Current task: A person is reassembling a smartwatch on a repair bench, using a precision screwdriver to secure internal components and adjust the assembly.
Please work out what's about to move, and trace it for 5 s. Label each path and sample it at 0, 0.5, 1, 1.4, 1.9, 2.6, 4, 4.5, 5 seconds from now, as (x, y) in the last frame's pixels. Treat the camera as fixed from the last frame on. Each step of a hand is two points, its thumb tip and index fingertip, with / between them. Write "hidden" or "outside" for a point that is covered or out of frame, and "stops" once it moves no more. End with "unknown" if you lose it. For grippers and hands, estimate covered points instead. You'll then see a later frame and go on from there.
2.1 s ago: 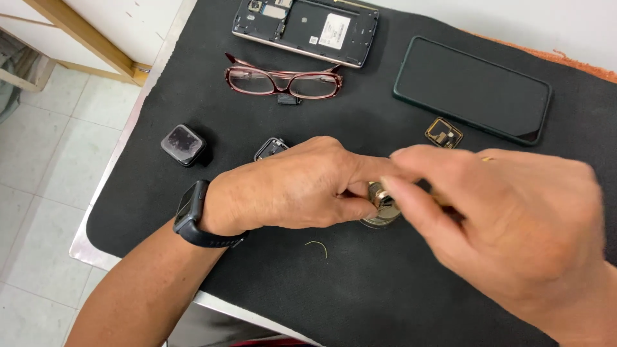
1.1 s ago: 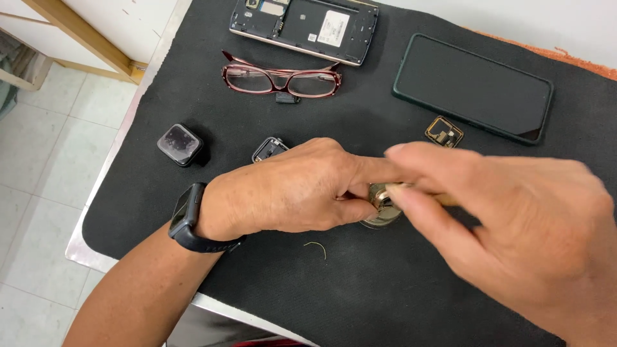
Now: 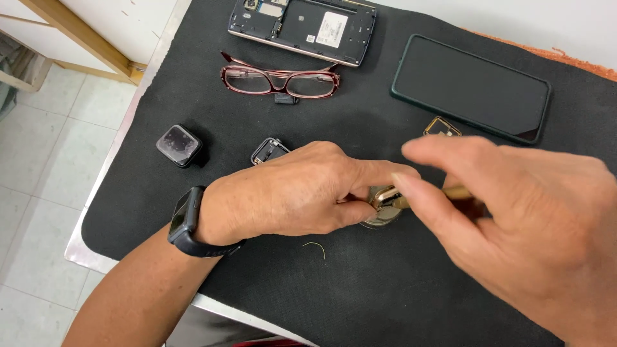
gold smartwatch case: (385, 198) (382, 198) (380, 199) (385, 197) (387, 197) (390, 196) (391, 184) (379, 184) (385, 189)
gold precision screwdriver: (453, 194) (448, 197) (443, 200) (431, 205) (435, 203) (441, 201) hidden hidden (480, 213)
left hand: (372, 207)/(425, 187) (383, 210)/(385, 206) (372, 209)/(418, 186) (380, 211)/(388, 207) (367, 204)/(346, 206) (371, 206)/(419, 188) (376, 197)/(404, 180) (376, 196)/(411, 170) (373, 209)/(418, 173)
right hand: (403, 165)/(416, 152) (423, 209)/(367, 192) (408, 177)/(407, 160) (412, 189)/(388, 164) (409, 198)/(363, 184) (421, 196)/(399, 158) (223, 158)/(230, 156) unknown

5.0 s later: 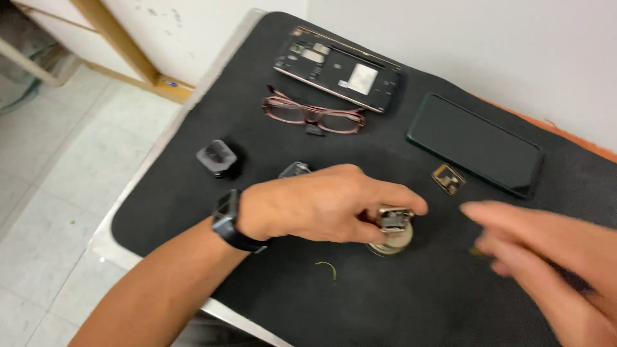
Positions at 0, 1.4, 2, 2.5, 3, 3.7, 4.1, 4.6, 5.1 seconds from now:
gold precision screwdriver: (477, 251) (464, 235) (465, 225) (468, 228) (467, 228) (456, 231) hidden hidden hidden
left hand: (381, 237)/(424, 210) (372, 232)/(407, 222) (375, 234)/(427, 220) (373, 233)/(432, 221) (372, 234)/(431, 222) (376, 238)/(431, 218) (376, 245)/(352, 236) (375, 246)/(425, 219) (378, 243)/(426, 226)
right hand: (502, 242)/(466, 206) (442, 217)/(431, 190) (440, 204)/(433, 182) (446, 203)/(434, 186) (446, 203)/(434, 185) (420, 200)/(428, 192) (423, 223)/(393, 189) (423, 205)/(406, 223) (433, 223)/(394, 204)

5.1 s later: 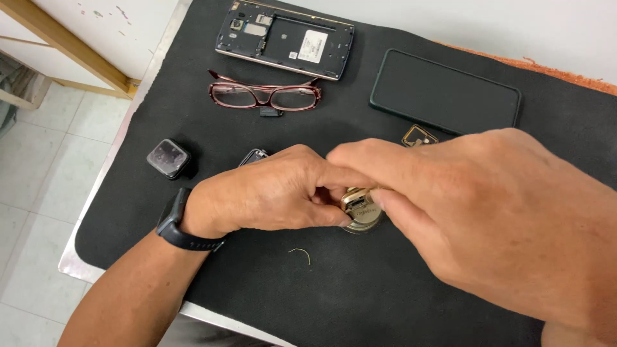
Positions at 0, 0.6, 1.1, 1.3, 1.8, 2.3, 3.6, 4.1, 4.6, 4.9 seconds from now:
gold smartwatch case: (356, 200) (356, 201) (352, 203) (355, 201) (350, 207) stops
gold precision screwdriver: hidden hidden hidden hidden hidden hidden hidden (415, 131) (423, 146) (427, 155)
left hand: (344, 221)/(391, 195) (344, 217)/(378, 200) (341, 216)/(336, 215) (342, 217)/(395, 185) (345, 219)/(303, 208) (346, 224)/(310, 216) (347, 228)/(352, 222) (346, 225)/(314, 207) (353, 230)/(368, 214) (346, 226)/(317, 214)
right hand: (387, 192)/(343, 179) (395, 181)/(353, 188) (377, 183)/(376, 205) (392, 176)/(369, 189) (376, 169)/(393, 205) (380, 191)/(341, 203) (379, 174)/(360, 196) (370, 151)/(396, 191) (386, 220)/(316, 214) (384, 194)/(349, 186)

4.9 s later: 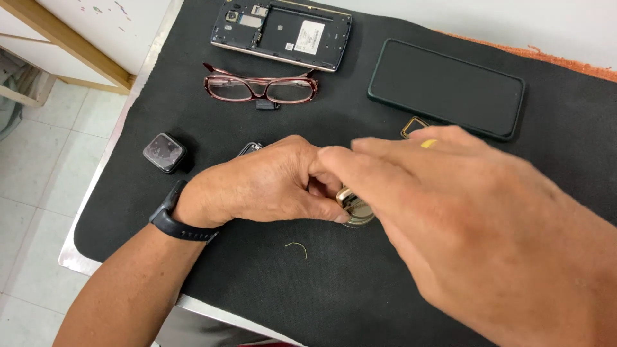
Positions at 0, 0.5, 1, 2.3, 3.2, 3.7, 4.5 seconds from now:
left hand: (346, 219)/(316, 207) (344, 220)/(319, 216) (353, 222)/(374, 198) (346, 221)/(342, 215) (343, 220)/(382, 192) (342, 214)/(317, 211) (339, 213)/(374, 200)
right hand: (384, 186)/(347, 178) (368, 191)/(372, 199) (373, 179)/(354, 189) (391, 166)/(372, 202) (373, 157)/(359, 192) (378, 190)/(350, 200) (359, 151)/(384, 185)

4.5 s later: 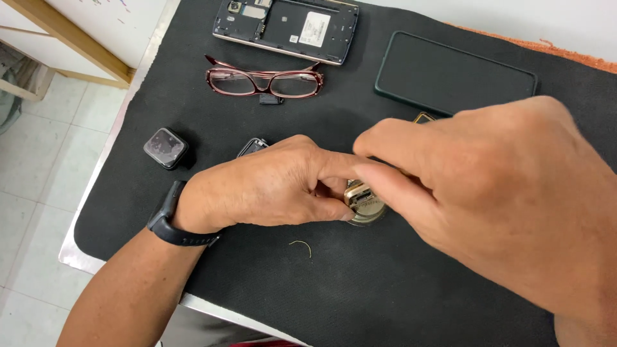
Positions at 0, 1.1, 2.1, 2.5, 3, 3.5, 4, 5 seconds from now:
left hand: (345, 212)/(381, 199) (352, 214)/(357, 210) (348, 215)/(327, 214) (348, 214)/(348, 216) (348, 215)/(351, 214) (345, 215)/(382, 197) (349, 214)/(335, 222) (355, 210)/(357, 214)
right hand: (368, 149)/(394, 184) (378, 182)/(380, 193) (366, 181)/(346, 178) (363, 184)/(335, 184) (361, 178)/(322, 174) (351, 169)/(409, 204) (365, 151)/(384, 198) (348, 169)/(371, 197)

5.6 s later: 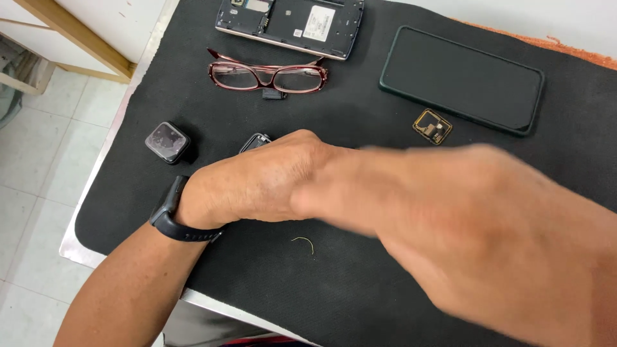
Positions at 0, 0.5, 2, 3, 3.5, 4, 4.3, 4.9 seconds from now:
left hand: (337, 209)/(321, 210) (357, 209)/(340, 212) (354, 206)/(340, 208) (347, 204)/(334, 205) (351, 207)/(324, 203) (359, 212)/(362, 209) (345, 212)/(325, 209) (280, 177)/(301, 190)
right hand: (353, 167)/(359, 192) (358, 172)/(375, 198) (376, 183)/(382, 201) (377, 203)/(330, 211) (399, 214)/(324, 212) (369, 192)/(349, 195) (365, 168)/(379, 194) (357, 180)/(382, 205)

